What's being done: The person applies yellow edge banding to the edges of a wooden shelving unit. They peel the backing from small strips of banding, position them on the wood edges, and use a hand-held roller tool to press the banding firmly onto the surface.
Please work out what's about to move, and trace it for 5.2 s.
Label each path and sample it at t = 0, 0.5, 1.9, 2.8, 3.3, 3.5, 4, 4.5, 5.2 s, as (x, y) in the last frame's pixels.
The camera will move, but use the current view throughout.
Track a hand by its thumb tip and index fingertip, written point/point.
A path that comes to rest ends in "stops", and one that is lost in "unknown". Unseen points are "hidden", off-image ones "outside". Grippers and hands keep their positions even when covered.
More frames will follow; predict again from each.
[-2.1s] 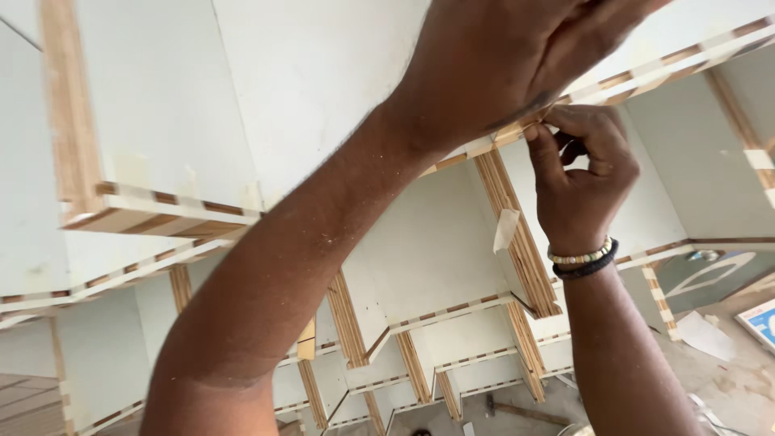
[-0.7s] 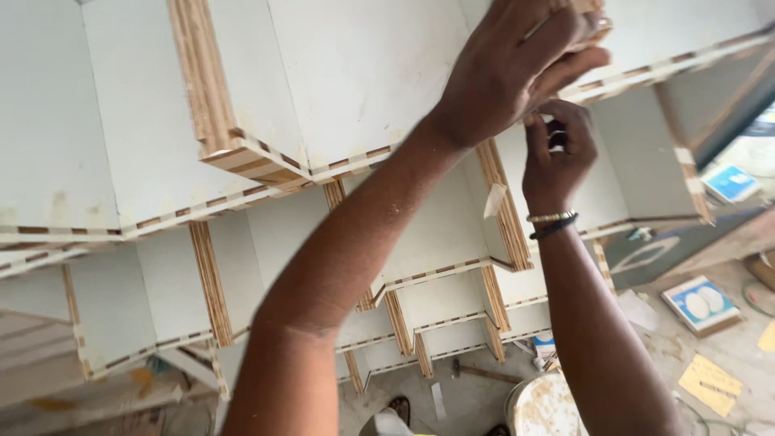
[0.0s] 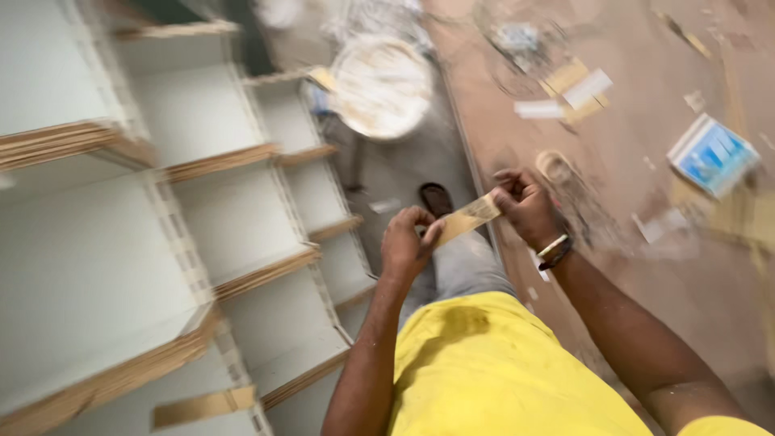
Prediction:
gold-yellow edge banding strip: (465, 219) (489, 222) (522, 215) stops
hand plane with red knob: hidden (559, 206) (567, 223) (545, 203) (547, 212) (543, 193) (544, 197) (545, 203) (548, 214)
left hand: (447, 223)/(428, 217) (507, 227)/(506, 206) (539, 216)/(540, 206) (539, 211)/(537, 207) stops
right hand: (494, 193)/(496, 178) (570, 198)/(564, 204) (565, 220)/(570, 218) (551, 193)/(553, 202) (553, 203)/(554, 209) (548, 183)/(549, 189) (548, 184)/(550, 190) (550, 192)/(552, 199) (553, 204)/(555, 210)

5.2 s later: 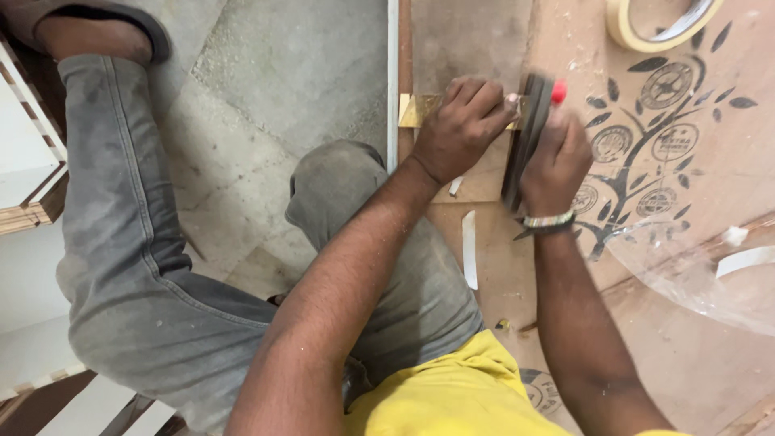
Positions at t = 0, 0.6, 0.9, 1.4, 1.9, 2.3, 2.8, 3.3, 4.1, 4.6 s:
hand plane with red knob: (530, 140) (543, 77) (529, 154) (531, 145) (532, 146) (533, 134) (531, 131) (527, 139) (537, 114) (536, 120)
left hand: (502, 115)/(512, 102) (506, 112)/(512, 95) (502, 116)/(507, 104) (506, 110)/(512, 93) (505, 113)/(510, 96) (503, 114)/(504, 97) (505, 124)/(492, 89) (499, 109)/(489, 86) (516, 37)/(475, 10) (516, 57)/(491, 17)
right hand: (560, 113)/(553, 135) (583, 35)/(574, 66) (558, 123)/(550, 145) (562, 123)/(554, 145) (562, 119)/(550, 139) (565, 105)/(559, 127) (563, 97)/(556, 124) (557, 110)/(551, 128) (565, 95)/(554, 109) (563, 93)/(554, 112)

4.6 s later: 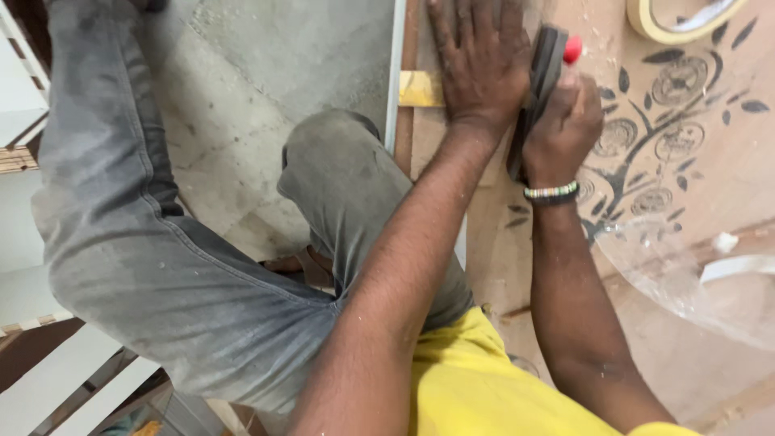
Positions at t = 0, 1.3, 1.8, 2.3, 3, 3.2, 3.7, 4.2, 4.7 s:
gold-yellow edge banding strip: (463, 90) (459, 80) (458, 89) (460, 90) (465, 92) (467, 89) (482, 102) (471, 105) (365, 243)
hand plane with red knob: (540, 103) (549, 63) (541, 107) (548, 68) (537, 105) (537, 110) (576, 163) (584, 159) (584, 159)
left hand: (528, 31)/outside (529, 28)/(513, 17) (535, 40)/(520, 7) (535, 20)/outside (529, 9)/outside (522, 8)/outside (485, 65)/(413, 8) (438, 111)/(396, 54) (336, 280)/(324, 229)
right hand: (572, 76)/(560, 96) (593, 20)/(588, 44) (569, 78)/(561, 105) (586, 44)/(577, 56) (576, 75)/(562, 98) (573, 88)/(561, 105) (620, 151)/(620, 151) (542, 116)/(576, 81) (413, 243)/(428, 199)

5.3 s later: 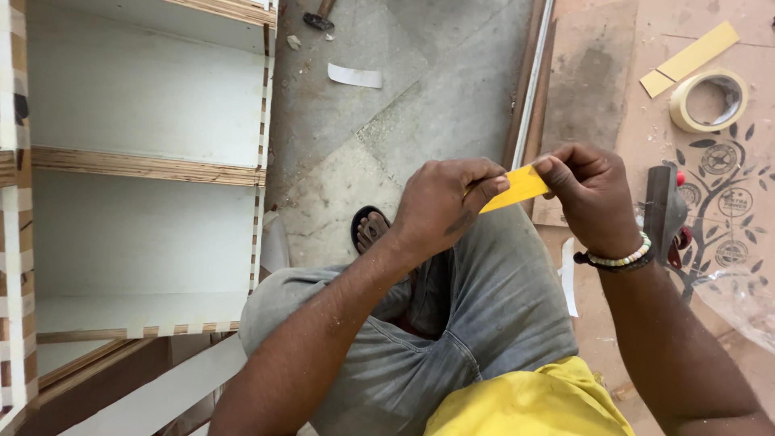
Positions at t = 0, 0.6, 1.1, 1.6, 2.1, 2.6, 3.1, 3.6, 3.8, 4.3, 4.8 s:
gold-yellow edge banding strip: (509, 188) (500, 168) (509, 181) (498, 157) (503, 163) (517, 193) (521, 194) (526, 192) (528, 188) (529, 185) (527, 175)
left hand: (508, 181)/(505, 175) (492, 163)/(486, 156) (507, 177)/(499, 172) (490, 152)/(485, 150) (496, 159)/(490, 159) (514, 182)/(505, 179) (515, 186)/(509, 180) (521, 186)/(513, 182) (524, 183)/(517, 180) (525, 180)/(519, 177) (519, 169)/(511, 166)
right hand: (541, 163)/(538, 167) (554, 176)/(552, 182) (551, 173)/(541, 167) (544, 177)/(559, 165) (513, 192)/(525, 158) (545, 206)/(567, 155) (552, 213)/(569, 168) (554, 208)/(578, 184) (554, 204)/(584, 179) (557, 199)/(584, 175) (591, 177)/(597, 180)

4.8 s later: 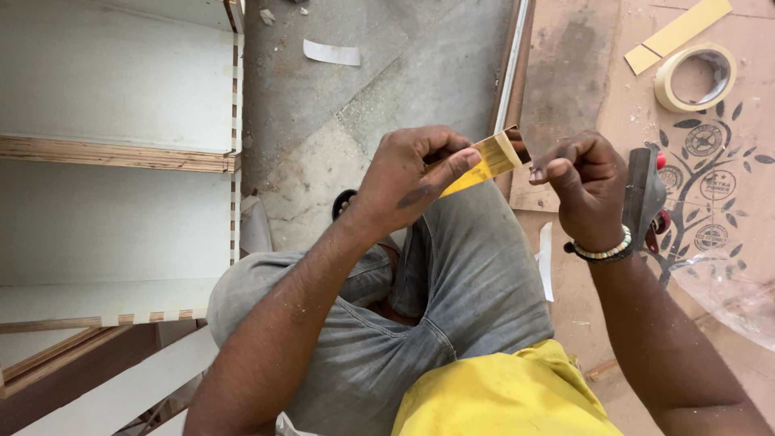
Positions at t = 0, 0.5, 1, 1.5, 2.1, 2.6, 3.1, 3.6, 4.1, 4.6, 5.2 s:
gold-yellow edge banding strip: (484, 162) (486, 165) (487, 159) (493, 166) (498, 167) (500, 166) (496, 160) (497, 163) (492, 170) stops
left hand: (475, 157)/(470, 153) (485, 160)/(476, 156) (480, 155)/(473, 153) (487, 162)/(478, 158) (492, 161)/(484, 157) (496, 160)/(487, 157) (492, 156)/(482, 152) (491, 160)/(482, 157) (486, 165)/(479, 164) stops
right hand: (554, 164)/(562, 167) (518, 168)/(527, 127) (521, 165)/(531, 138) (533, 176)/(545, 147) (539, 176)/(553, 155) (538, 174)/(557, 167) (551, 174)/(548, 171) (540, 166)/(543, 145) (534, 170)/(529, 164) (571, 147)/(549, 157) (521, 160)/(512, 164)

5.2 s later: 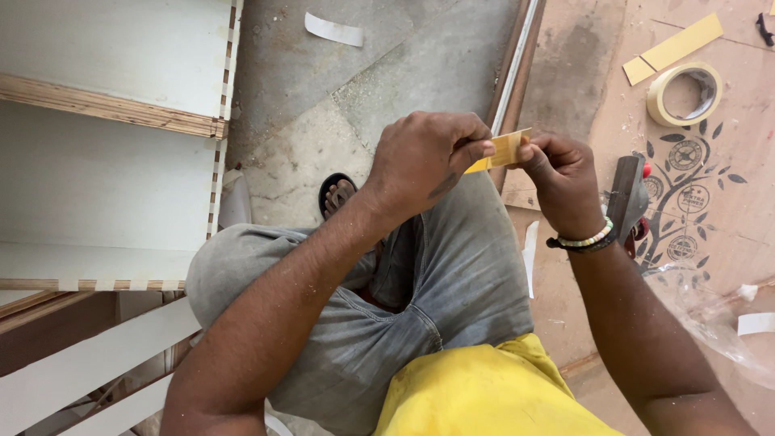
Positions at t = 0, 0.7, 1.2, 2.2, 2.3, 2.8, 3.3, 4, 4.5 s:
gold-yellow edge banding strip: (494, 153) (496, 147) (490, 144) (496, 145) (499, 147) (474, 162) (471, 136) (461, 134) (459, 134)
left hand: (495, 145)/(481, 144) (493, 143)/(483, 135) (490, 139)/(480, 135) (494, 138)/(483, 133) (499, 143)/(488, 135) (474, 149)/(467, 141) (466, 124)/(459, 120) (460, 122)/(449, 120) (463, 124)/(451, 121)
right hand: (524, 149)/(514, 153) (550, 137)/(531, 112) (536, 148)/(528, 141) (552, 137)/(545, 131) (548, 137)/(537, 134) (529, 146)/(504, 148) (545, 111)/(527, 119) outside outside

